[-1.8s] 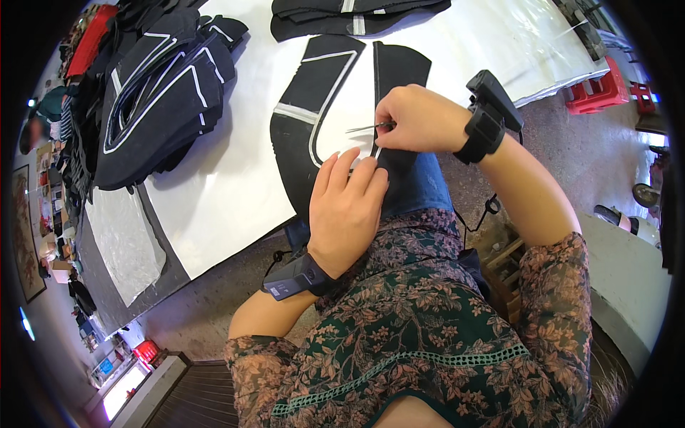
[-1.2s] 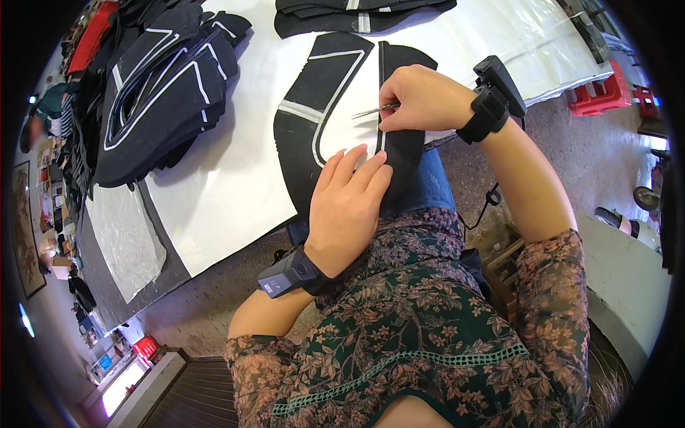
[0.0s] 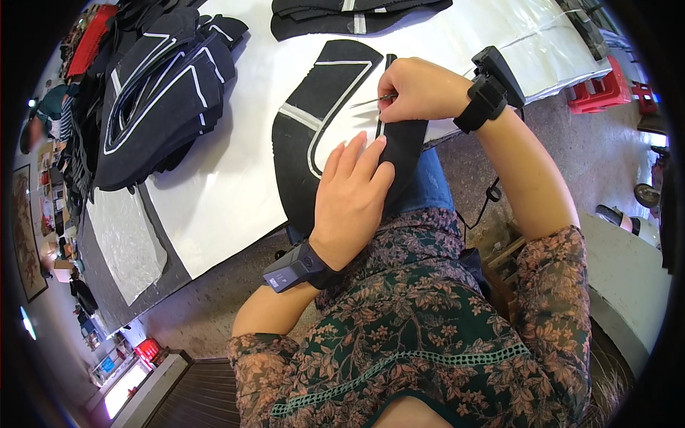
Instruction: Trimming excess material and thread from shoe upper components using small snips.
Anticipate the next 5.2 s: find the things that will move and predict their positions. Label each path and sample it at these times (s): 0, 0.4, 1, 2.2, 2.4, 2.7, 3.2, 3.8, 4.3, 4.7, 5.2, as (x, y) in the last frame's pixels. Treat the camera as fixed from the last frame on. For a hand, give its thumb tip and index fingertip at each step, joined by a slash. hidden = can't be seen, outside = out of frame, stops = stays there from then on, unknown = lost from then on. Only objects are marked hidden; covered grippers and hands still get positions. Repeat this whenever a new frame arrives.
small metal thread snips: (379, 100) (392, 84) (381, 92) (397, 66) (403, 70) (439, 107) (448, 120) (437, 108) (427, 82) (403, 146) (396, 121)
black shoe upper with white outline: (296, 150) (294, 150) (287, 161) (286, 158) (287, 154) (284, 152) (285, 157) (285, 162) (281, 162) (282, 179) (227, 135)
thin white tape strip: (382, 128) (384, 123) (379, 127) (393, 96) (396, 86) (413, 93) (419, 106) (417, 108) (523, 42) stops
left hand: (382, 179)/(384, 170) (382, 178)/(383, 167) (380, 176)/(380, 169) (391, 137)/(392, 127) (391, 130)/(393, 121) (388, 129)/(391, 114) (400, 129)/(409, 102) (403, 134)/(403, 98) (392, 154)/(396, 106) (281, 210)/(253, 202) (212, 121)/(204, 122)
right hand: (389, 116)/(395, 106) (392, 106)/(399, 97) (385, 110)/(392, 101) (401, 82)/(406, 76) (404, 84)/(408, 77) (444, 103)/(439, 97) (440, 129)/(441, 111) (429, 110)/(450, 112) (431, 77)/(434, 92) (383, 156)/(394, 152) (378, 133)/(387, 133)

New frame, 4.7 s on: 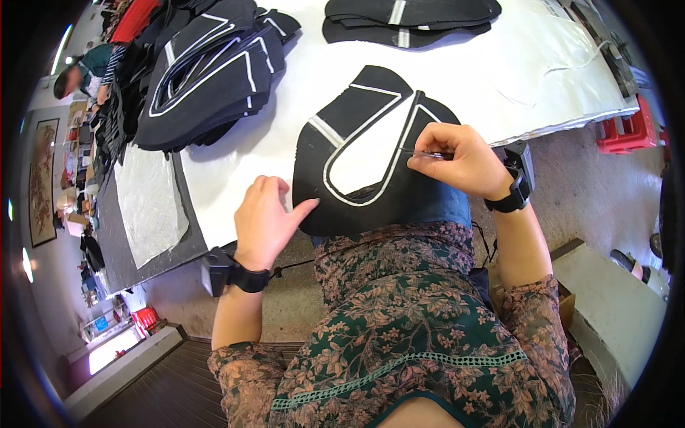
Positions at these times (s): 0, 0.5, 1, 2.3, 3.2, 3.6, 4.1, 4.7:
small metal thread snips: (430, 156) (426, 133) (430, 126) (430, 133) (428, 138) (425, 142) (426, 138) (544, 101)
black shoe upper with white outline: (314, 171) (282, 118) (149, 70) (148, 76) (158, 76) stops
black U-shaped shoe upper: hidden outside outside outside outside outside outside (432, 103)
left hand: (308, 200)/(283, 189) (259, 105)/(251, 105) (115, 88)/(112, 87) (110, 101)/(100, 79) (431, 28)/(418, 18) (430, 18)/(424, 15) (417, 1)/(413, 4) (356, 144)/(365, 137)
right hand: (411, 162)/(422, 160) (408, 141)/(417, 142) (412, 131)/(418, 133) (409, 139)/(419, 140) (409, 140)/(415, 140) (405, 143)/(411, 141) (405, 140)/(409, 139) (518, 80)/(515, 109)

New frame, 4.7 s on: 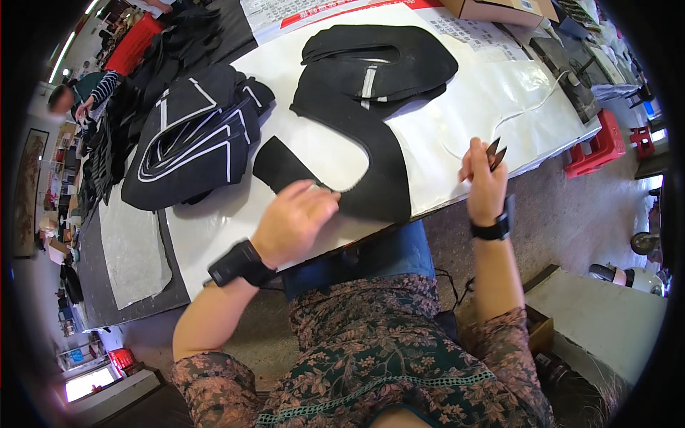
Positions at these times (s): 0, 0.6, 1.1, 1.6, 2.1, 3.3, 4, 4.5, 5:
small metal thread snips: (495, 156) (461, 141) (253, 209) (289, 193) (300, 161) (304, 190) (300, 172) (314, 181) (349, 224)
black U-shaped shoe upper: (385, 177) (385, 217) (399, 200) (392, 219) (403, 222) (394, 234) (397, 231) (406, 232) (425, 189)
thin white tape strip: (501, 121) (516, 116) (350, 170) (288, 216) (293, 195) (308, 218) (309, 204) (309, 194) (325, 199)
left hand: (324, 211)/(331, 205) (298, 248)/(302, 222) (332, 249)/(326, 225) (295, 217)/(287, 213) (302, 224)/(290, 203) (317, 246)/(298, 226) (314, 241)/(312, 224) (313, 222)/(315, 209) (311, 221)/(313, 208)
right hand: (469, 140)/(467, 167) (464, 153)/(467, 146) (274, 205)/(275, 197) (297, 214)/(301, 208) (303, 178)/(302, 174) (318, 202)/(318, 195) (312, 182)/(314, 175) (320, 189)/(318, 175) (364, 218)/(352, 210)

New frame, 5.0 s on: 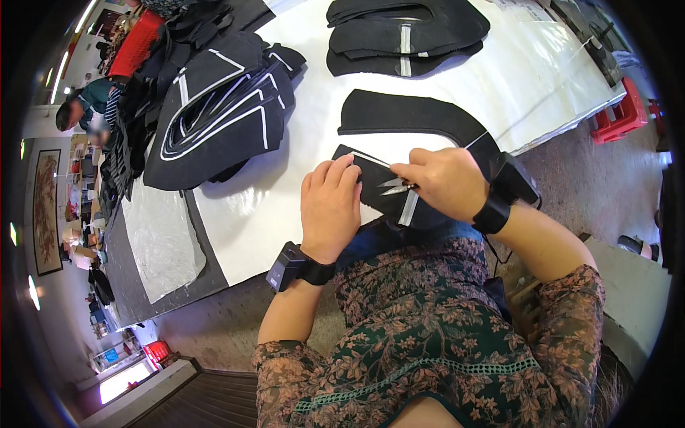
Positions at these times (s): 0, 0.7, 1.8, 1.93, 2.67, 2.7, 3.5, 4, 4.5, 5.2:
small metal thread snips: (398, 186) (392, 204) (423, 176) (425, 171) (442, 151) stops
black U-shaped shoe upper: (476, 144) (482, 157) (463, 120) (462, 118) (462, 113) stops
thin white tape strip: (372, 159) (373, 164) (380, 169) (381, 166) (394, 161) stops
left hand: (356, 186)/(357, 172) (357, 189)/(359, 162) (366, 201)/(353, 177) (368, 200)/(354, 177) (378, 197)/(362, 173) stops
right hand: (414, 178)/(401, 170) (401, 235)/(399, 176) (422, 178)/(418, 168) (421, 174)/(421, 164) (430, 158)/(435, 151) stops

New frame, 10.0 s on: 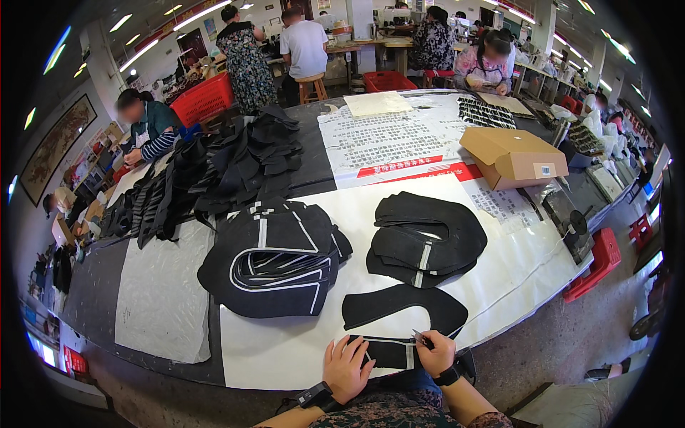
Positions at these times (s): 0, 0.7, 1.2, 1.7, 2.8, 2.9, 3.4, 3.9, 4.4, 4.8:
small metal thread snips: hidden (424, 339) (425, 338) (425, 338) (424, 340) (424, 340) (423, 340) (420, 339) (410, 343) (407, 344)

